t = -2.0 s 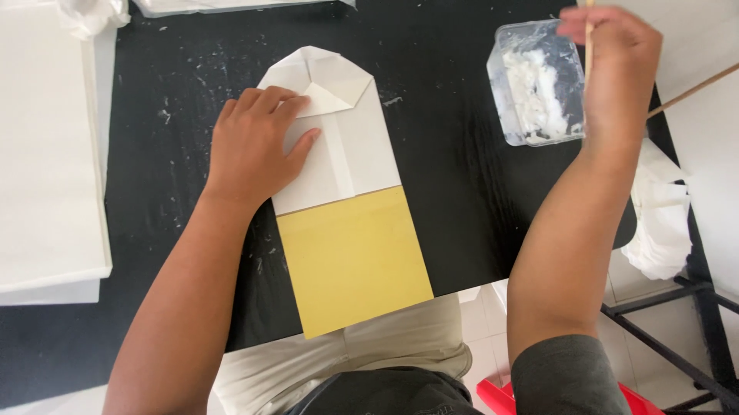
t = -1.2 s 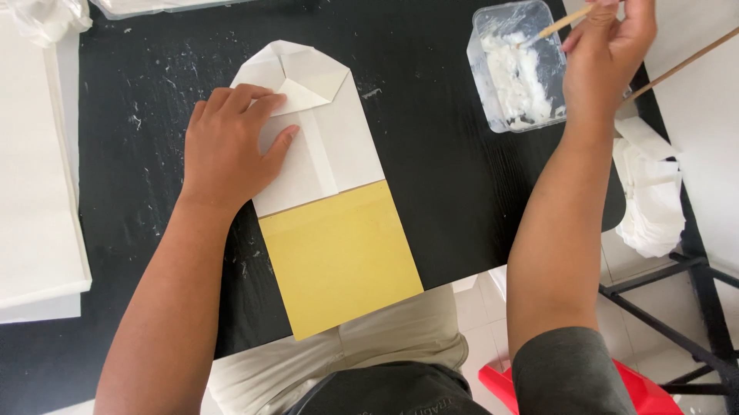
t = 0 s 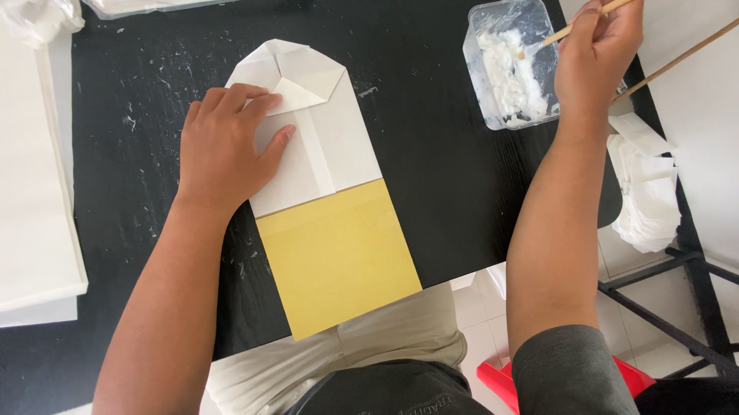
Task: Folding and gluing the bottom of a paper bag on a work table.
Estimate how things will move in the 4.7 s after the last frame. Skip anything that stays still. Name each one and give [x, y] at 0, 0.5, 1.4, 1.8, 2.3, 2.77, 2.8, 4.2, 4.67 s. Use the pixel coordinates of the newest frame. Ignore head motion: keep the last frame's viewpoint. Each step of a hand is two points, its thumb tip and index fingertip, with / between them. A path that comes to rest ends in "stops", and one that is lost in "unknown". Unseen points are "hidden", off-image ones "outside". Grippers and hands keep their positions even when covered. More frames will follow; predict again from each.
white and yellow paper bag: [319, 194] [319, 194] [341, 221] [351, 235] [350, 225] stops
wooden-handled glue brush: [614, 6] [621, 5] outside [591, 13] [374, 19] [390, 54] [390, 56] [404, 91] [399, 90]
left hand: [285, 128]/[274, 101] [285, 128]/[273, 101] [295, 145]/[273, 103] [348, 153]/[320, 115] [362, 157]/[329, 101] stops
right hand: [600, 7]/[593, 3] [602, 4]/[595, 2] outside [558, 3]/outside [318, 43]/[326, 22] [309, 75]/[313, 55] [307, 77]/[310, 57] [306, 88]/[307, 76] [305, 86]/[305, 73]

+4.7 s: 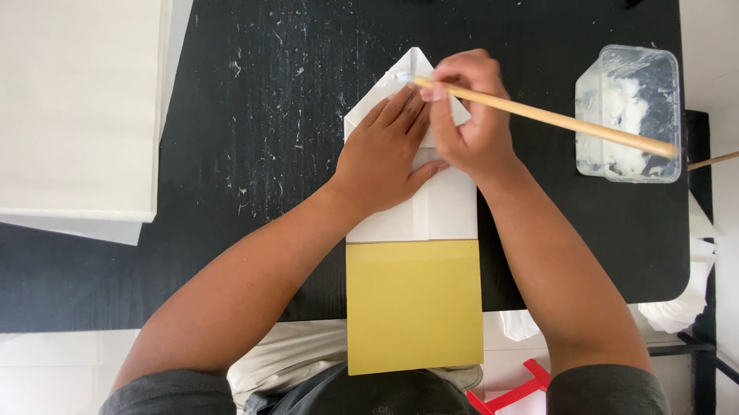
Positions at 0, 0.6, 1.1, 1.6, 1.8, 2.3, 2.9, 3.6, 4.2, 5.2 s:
wooden-handled glue brush: [535, 113] [523, 102] [543, 101] [560, 91] [569, 100] [561, 88] [575, 93] [582, 69] [566, 56] [595, 53]
right hand: [435, 82]/[441, 69] [436, 75]/[438, 67] [457, 64]/[459, 58] [468, 60]/[474, 50] [469, 66]/[477, 56] [453, 78]/[459, 70] [478, 63]/[483, 54] [488, 59]/[499, 45] [487, 64]/[502, 37] [486, 55]/[501, 25]

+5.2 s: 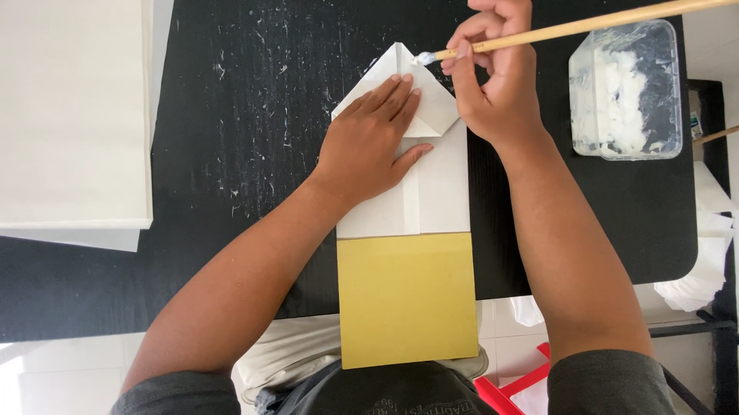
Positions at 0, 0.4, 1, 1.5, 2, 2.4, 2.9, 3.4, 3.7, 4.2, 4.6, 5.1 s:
wooden-handled glue brush: [575, 28] [574, 38] [563, 41] [580, 14] [547, 24] [551, 23] [574, 36] [602, 35] [547, 28] [687, 23] [691, 44] [687, 46]
right hand: [464, 39]/[476, 6] [464, 40]/[480, 5] [462, 46]/[471, 16] [482, 19]/[491, 7] [491, 36]/[496, 17] [458, 33]/[469, 1] [464, 43]/[474, 15] [488, 40]/[499, 13] [477, 38]/[485, 8] outside [724, 7]/[702, 11] outside/[701, 31]

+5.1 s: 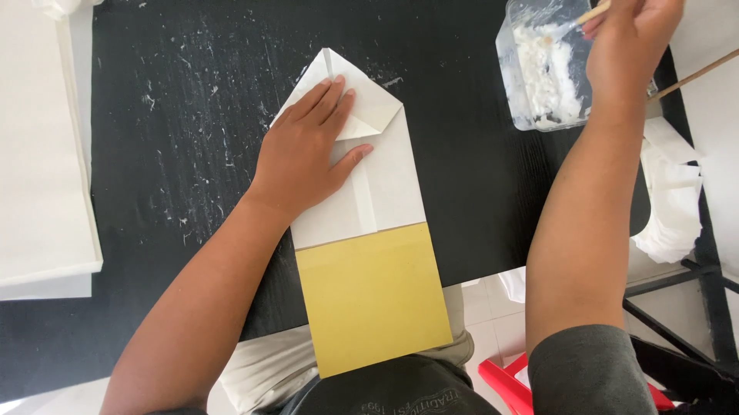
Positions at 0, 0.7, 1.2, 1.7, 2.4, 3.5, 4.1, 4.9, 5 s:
wooden-handled glue brush: [600, 9] [599, 9] [604, 19] [620, 7] [622, 17] [477, 44] [497, 26] [475, 47] [495, 31]
right hand: outside outside outside outside outside [390, 45]/[391, 32] [408, 40]/[409, 23] [385, 54]/[387, 33] [409, 54]/[410, 32]

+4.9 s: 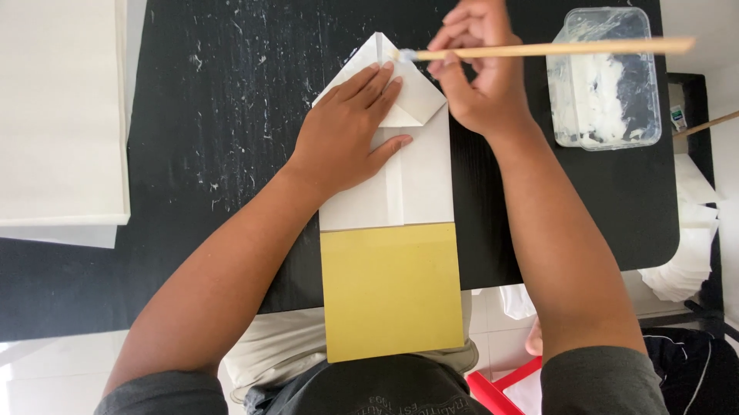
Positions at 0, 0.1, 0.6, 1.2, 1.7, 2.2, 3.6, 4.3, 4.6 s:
wooden-handled glue brush: [543, 50] [566, 35] [579, 56] [687, 35] [699, 60] [700, 61] [638, 52] [632, 44] [632, 44]
clear plastic glue tub: [604, 78] [604, 78] [604, 78] [609, 74] [608, 80] [608, 77] [608, 44] stops
left hand: [407, 137]/[398, 82] [407, 138]/[397, 82] [405, 138]/[398, 80] [402, 139]/[399, 80] [401, 138]/[399, 80] [401, 139]/[398, 80] [399, 123]/[392, 74] [382, 89]/[367, 45] [382, 89]/[364, 30]
right hand: [447, 45]/[454, 24] [470, 49]/[476, 26] outside outside [614, 91]/[716, 9] [590, 101]/[693, 43] [624, 32]/outside [436, 67]/[444, 21] [398, 77]/[414, 27]

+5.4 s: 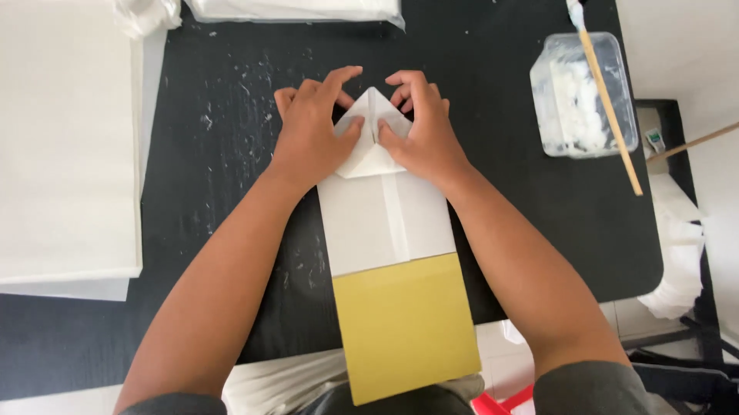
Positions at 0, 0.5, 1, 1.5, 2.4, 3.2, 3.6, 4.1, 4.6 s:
white and yellow paper bag: [391, 248] [388, 238] [386, 239] [385, 244] [380, 237] stops
left hand: [359, 124]/[360, 73] [342, 117]/[345, 67] [360, 186]/[346, 96] [358, 181]/[353, 127] [352, 155]/[361, 138] [356, 157]/[325, 111] [352, 156]/[354, 137] stops
right hand: [382, 127]/[387, 88] [378, 124]/[380, 82] [380, 130]/[381, 94] [373, 159]/[370, 133] [377, 161]/[375, 140] [378, 151]/[380, 122] [376, 160]/[374, 134] [383, 153]/[380, 135] [410, 131]/[410, 127]

